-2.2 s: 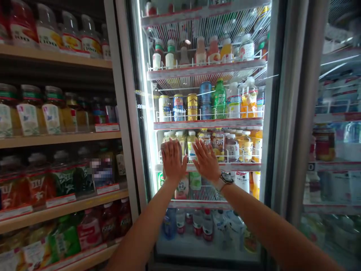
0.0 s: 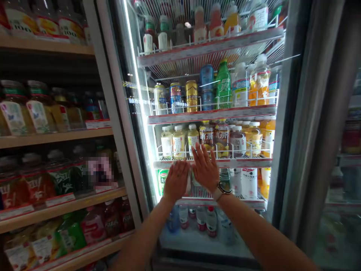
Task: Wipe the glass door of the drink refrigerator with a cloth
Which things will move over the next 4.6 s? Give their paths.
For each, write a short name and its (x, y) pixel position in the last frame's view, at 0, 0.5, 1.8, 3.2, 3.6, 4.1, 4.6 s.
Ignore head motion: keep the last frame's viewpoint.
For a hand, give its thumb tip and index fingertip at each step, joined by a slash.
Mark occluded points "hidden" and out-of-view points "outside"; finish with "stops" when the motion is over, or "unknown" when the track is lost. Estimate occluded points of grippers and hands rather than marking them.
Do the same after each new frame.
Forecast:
small grey-brown cloth: (179, 178) (178, 166) (200, 155) (209, 166) (238, 180) (240, 144) (237, 199)
left hand: (185, 174)/(189, 161) (187, 165)/(184, 151) (209, 157)/(216, 142) (217, 164)/(229, 151) (247, 180)/(260, 166) (251, 144)/(262, 124) (243, 197)/(261, 189)
right hand: (193, 163)/(193, 148) (193, 163)/(192, 147) (227, 156)/(230, 140) (267, 161)/(275, 145) stops

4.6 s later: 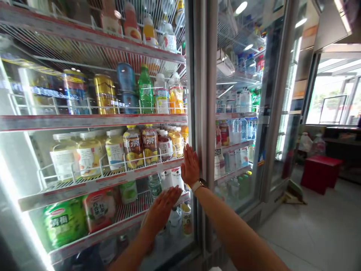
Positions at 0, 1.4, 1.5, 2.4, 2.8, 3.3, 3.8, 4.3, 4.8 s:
small grey-brown cloth: (162, 208) (138, 220) (125, 217) (44, 232) outside outside (64, 255) (86, 199) (103, 165)
left hand: (168, 203)/(181, 189) (148, 215)/(162, 201) (135, 211)/(151, 198) (66, 216)/(71, 194) (1, 218)/outside outside (88, 237)/(96, 215) (108, 188)/(109, 169) (120, 160)/(121, 140)
right hand: (182, 162)/(185, 148) (183, 163)/(185, 149) (184, 164)/(186, 150) (100, 186)/(94, 167) (99, 187)/(93, 168) (100, 187)/(92, 169) (100, 186)/(94, 167) (130, 178)/(126, 161) (136, 178)/(133, 162)

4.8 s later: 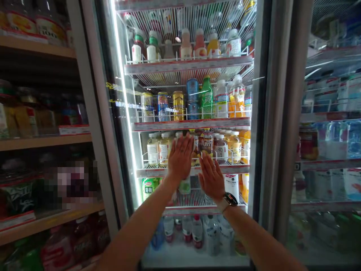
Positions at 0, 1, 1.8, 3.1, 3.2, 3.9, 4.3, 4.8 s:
small grey-brown cloth: (180, 157) (140, 158) (126, 159) (131, 192) (134, 207) (131, 178) (131, 187) (159, 196)
left hand: (190, 155)/(193, 139) (145, 152)/(138, 136) (130, 154)/(125, 139) (135, 187)/(124, 176) (136, 198)/(126, 188) (139, 172)/(134, 160) (141, 178)/(141, 166) (166, 196)/(172, 183)
right hand: (200, 172)/(201, 158) (199, 175)/(200, 161) (145, 174)/(139, 159) (146, 173)/(141, 158) (146, 173)/(141, 158) (145, 173)/(140, 157) (170, 172)/(165, 156) (174, 170)/(172, 155)

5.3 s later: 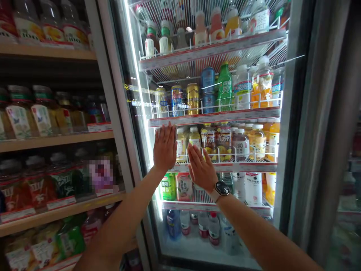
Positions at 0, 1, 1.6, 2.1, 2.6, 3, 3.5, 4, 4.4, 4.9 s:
small grey-brown cloth: (166, 146) (194, 168) (191, 154) (196, 206) (200, 171) (197, 191) (195, 185) (156, 152) (157, 181) (155, 202)
left hand: (175, 141)/(174, 125) (205, 167)/(210, 153) (199, 153)/(204, 138) (203, 206)/(216, 198) (210, 168)/(214, 154) (204, 189)/(216, 181) (203, 185)/(211, 173) (165, 150)/(167, 135) (161, 176)/(154, 163) (159, 194)/(154, 183)
right hand: (189, 164)/(188, 149) (218, 167)/(219, 152) (218, 167)/(220, 151) (219, 167)/(220, 151) (219, 166)/(220, 150) (218, 167)/(221, 151) (219, 167)/(220, 151) (218, 168)/(220, 153) (217, 170)/(219, 154) (168, 179)/(162, 164)

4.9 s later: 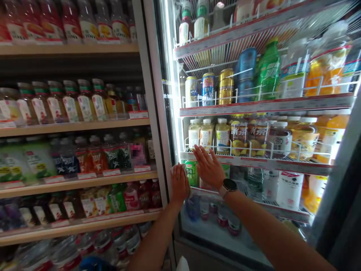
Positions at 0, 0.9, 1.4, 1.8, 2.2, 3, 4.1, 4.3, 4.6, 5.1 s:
small grey-brown cloth: (182, 183) (186, 184) (182, 145) (184, 169) (183, 185) (186, 152) (184, 147) (184, 148) (183, 159) (198, 159)
left hand: (185, 177)/(182, 166) (186, 176)/(178, 167) (183, 136)/(174, 126) (188, 163)/(179, 151) (187, 180)/(181, 169) (195, 151)/(191, 136) (189, 144)/(185, 130) (191, 144)/(187, 129) (190, 155)/(189, 142) (205, 157)/(205, 143)
right hand: (196, 164)/(193, 150) (197, 165)/(194, 150) (197, 165)/(194, 150) (197, 164)/(193, 150) (197, 164)/(193, 150) (196, 165)/(193, 151) (197, 164)/(194, 149) (197, 164)/(193, 150) (225, 165)/(224, 148) (244, 163)/(245, 147)

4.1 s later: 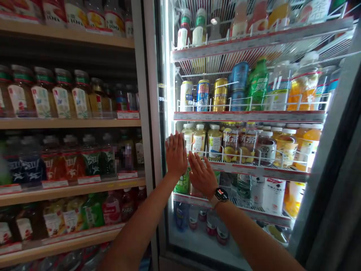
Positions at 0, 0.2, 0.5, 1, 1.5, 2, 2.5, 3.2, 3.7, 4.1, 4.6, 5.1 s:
small grey-brown cloth: (177, 153) (177, 155) (175, 166) (192, 166) (212, 203) (218, 146) (210, 195) (242, 139) (241, 211) (268, 144) (250, 213) (285, 151)
left hand: (183, 150)/(180, 135) (185, 150)/(181, 135) (183, 162)/(182, 148) (199, 164)/(199, 150) (220, 204)/(229, 194) (227, 143)/(232, 126) (219, 194)/(226, 183) (257, 135)/(267, 114) (253, 214)/(274, 210) (283, 143)/(304, 122) (260, 215)/(282, 208) (300, 150)/(330, 130)
right hand: (190, 172)/(188, 156) (190, 172)/(187, 156) (219, 174)/(220, 156) (237, 171)/(239, 156) (238, 172)/(240, 156) (238, 172)/(240, 156) (238, 172)/(240, 156) (288, 167)/(303, 149) (292, 168)/(307, 149) (292, 167)/(308, 148) (294, 168)/(306, 149) (318, 171)/(342, 154)

